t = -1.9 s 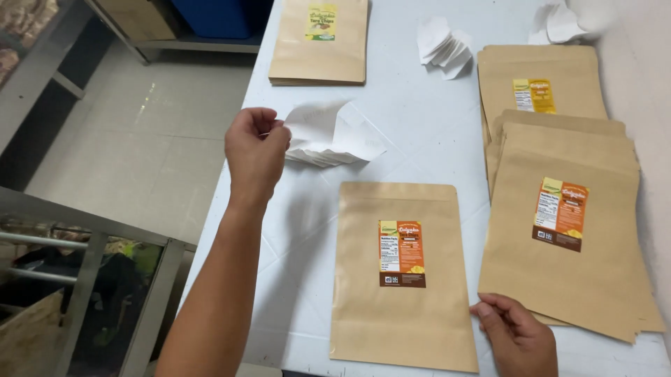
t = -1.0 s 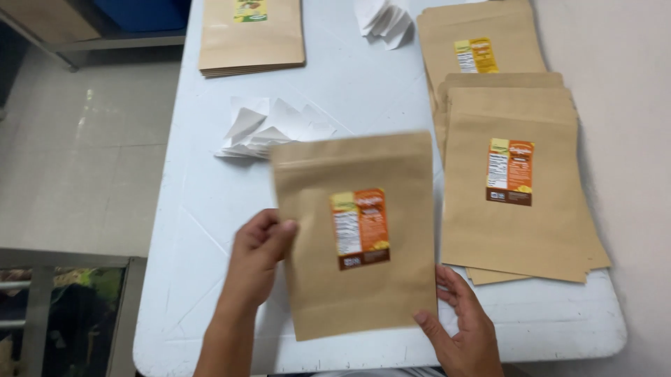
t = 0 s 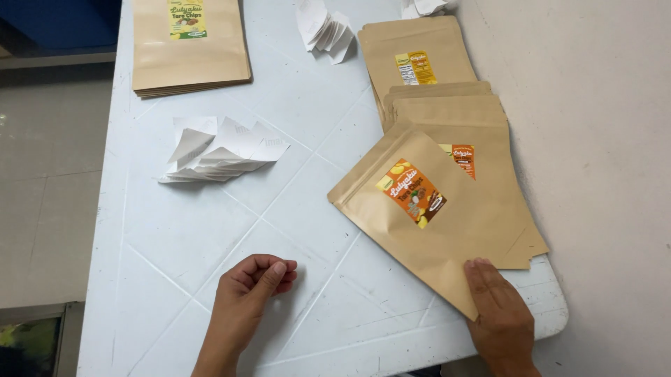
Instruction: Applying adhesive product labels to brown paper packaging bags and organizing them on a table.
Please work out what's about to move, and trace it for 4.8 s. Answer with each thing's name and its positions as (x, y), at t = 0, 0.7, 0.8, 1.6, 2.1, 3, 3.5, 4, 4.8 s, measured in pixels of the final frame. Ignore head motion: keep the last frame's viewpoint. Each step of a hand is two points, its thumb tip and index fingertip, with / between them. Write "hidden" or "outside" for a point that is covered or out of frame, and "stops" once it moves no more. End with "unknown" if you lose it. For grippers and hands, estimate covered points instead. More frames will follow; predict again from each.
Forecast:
brown paper bag with orange label: (430, 215) (466, 193) (469, 188) (470, 182) (488, 180) (467, 256) (403, 213) (437, 217) (477, 174)
stack of brown bags with orange labels: (477, 162) (469, 179) (470, 179) (469, 176) (498, 159) (473, 240) (403, 213) (437, 217) (477, 174)
left hand: (282, 265)/(289, 268) (439, 236)/(432, 224) (448, 232)/(439, 211) (437, 181)/(411, 170) (439, 196)/(434, 180) (362, 237)/(360, 238) (367, 231)/(362, 220) (399, 250)/(400, 234) (282, 202)/(273, 185)
right hand: (484, 300)/(473, 265) (454, 292)/(486, 265) (463, 292)/(494, 267) (459, 290)/(481, 270) (511, 282)/(561, 248) (463, 244)/(459, 233) (482, 274)/(476, 252) (480, 273)/(496, 239) (502, 222)/(518, 187)

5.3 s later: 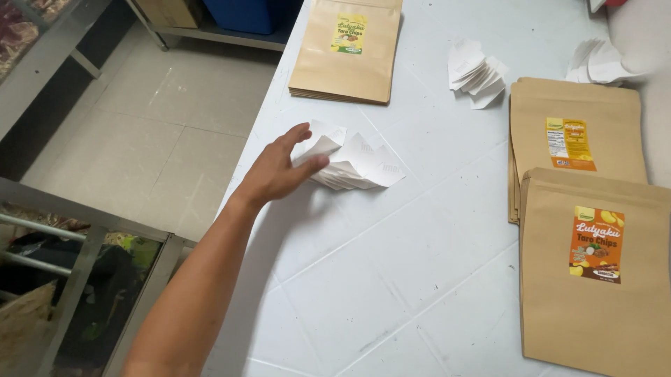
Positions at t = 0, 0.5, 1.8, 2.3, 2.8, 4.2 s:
large pile of white backing papers: (351, 162) (370, 173) (358, 179) (363, 189) (358, 205) (336, 168)
fanned pile of white backing papers: (477, 73) (477, 73) (477, 73) (477, 73) (477, 73) (388, 156)
left hand: (331, 161)/(306, 129) (338, 171)/(345, 172) (331, 177)/(339, 148) (349, 197)/(328, 152) (347, 199)/(340, 181) (332, 181)/(333, 171)

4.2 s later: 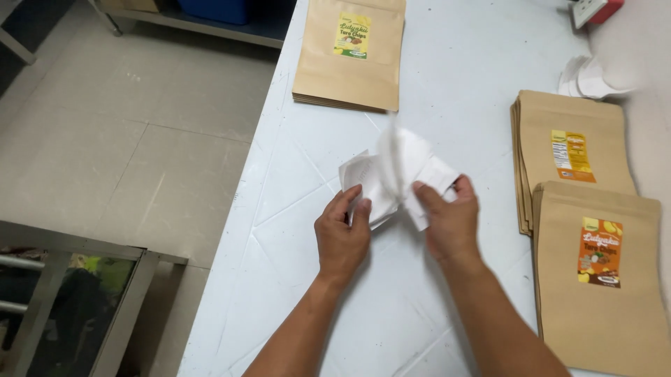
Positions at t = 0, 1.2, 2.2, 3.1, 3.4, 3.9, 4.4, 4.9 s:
large pile of white backing papers: (364, 186) (373, 207) (346, 229) (392, 259) (396, 263) (400, 246) (387, 253) (385, 229)
fanned pile of white backing papers: (417, 173) (385, 205) (348, 229) (392, 259) (396, 263) (402, 246) (389, 251) (387, 229)
curled pile of white backing papers: (589, 80) (589, 80) (589, 80) (589, 80) (589, 80) (589, 80) (604, 84) (622, 50)
left hand: (365, 203)/(361, 190) (368, 222)/(348, 187) (358, 205)/(360, 185) (427, 279)/(430, 235) (425, 279)/(426, 243) (423, 264)/(422, 239) (403, 258)/(407, 249) (407, 238)/(403, 223)
right hand: (411, 183)/(433, 172) (390, 217)/(409, 184) (370, 267)/(368, 270) (408, 253)/(383, 221) (410, 248)/(386, 222) (548, 112)/(561, 94) (552, 75)/(575, 84) (637, 60)/(625, 47)

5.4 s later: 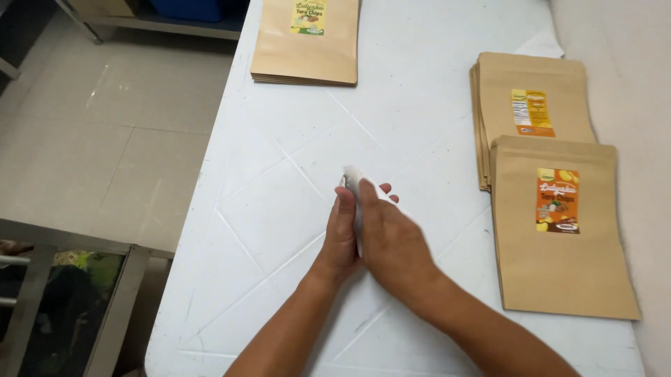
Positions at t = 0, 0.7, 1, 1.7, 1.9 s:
large pile of white backing papers: (349, 188) (348, 190) (335, 221) (362, 205) (363, 202)
curled pile of white backing papers: (362, 191) (373, 194) (359, 217) (368, 201) (368, 204)
single white backing paper: (541, 46) (541, 46) (518, 69) (435, 151) (379, 211)
left hand: (342, 185)/(372, 180) (342, 188)/(374, 177) (348, 207)/(373, 210) (337, 185)/(372, 177) (332, 215)/(392, 208)
right hand: (374, 220)/(368, 177) (501, 49)/(507, 37) (503, 20)/(522, 33) (432, 164)/(425, 145) (344, 244)/(348, 199)

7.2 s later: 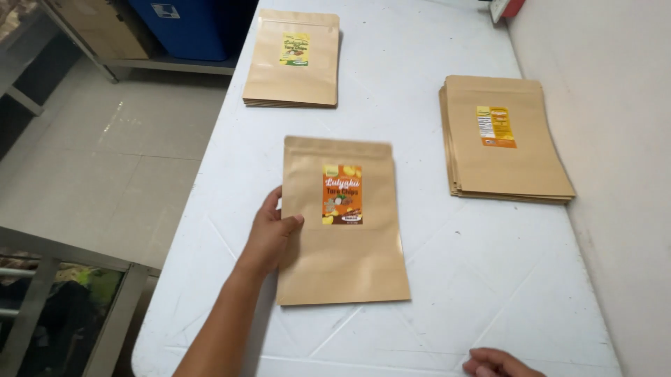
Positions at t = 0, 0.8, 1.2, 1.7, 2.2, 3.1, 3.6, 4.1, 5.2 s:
brown paper bag with orange label: (342, 222) (351, 229) (400, 202) (385, 204) (342, 240) (427, 276) (429, 286) (564, 264) (473, 280)
stack of brown bags with orange labels: (342, 222) (352, 229) (403, 203) (395, 204) (346, 240) (334, 285) (338, 288) (370, 281) (470, 299)
left hand: (301, 219)/(295, 188) (308, 225)/(299, 198) (316, 215)/(314, 199) (314, 217)/(320, 194) (253, 212)/(313, 209) (314, 257)/(330, 258) (318, 273)/(326, 259) (316, 270)/(318, 253) (347, 282)/(350, 255)
right hand: (476, 371)/(471, 356) (355, 324)/(369, 274) (435, 260)/(445, 255) (449, 275)/(470, 239) (393, 334)/(349, 296) (479, 295)/(493, 297) (491, 298)/(497, 285) (520, 307)/(552, 340) (466, 274)/(466, 254)

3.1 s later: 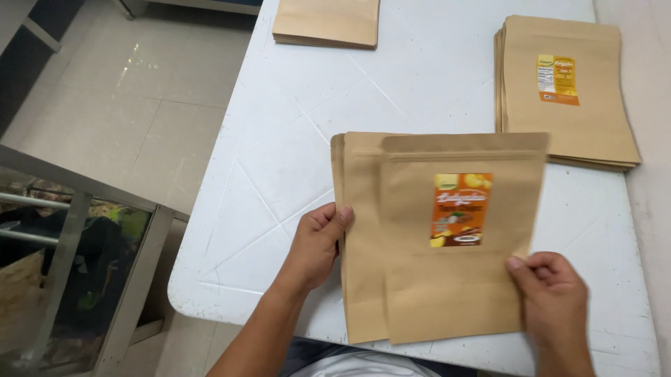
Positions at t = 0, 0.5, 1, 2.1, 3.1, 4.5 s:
brown paper bag with orange label: (459, 239) (461, 249) (646, 232) (528, 244) hidden hidden
stack of brown bags with orange labels: (367, 239) (369, 243) (404, 238) (517, 264) (438, 184) (564, 152)
left hand: (349, 209)/(365, 211) (351, 226)/(359, 213) (350, 223)/(351, 205) (391, 235)/(399, 206) (399, 209)/(390, 188) (314, 16)/(279, 8)
right hand: (515, 261)/(530, 265) (529, 265)/(536, 253) (579, 274)/(616, 311) (513, 237)/(514, 218) (488, 239)/(486, 223) unknown

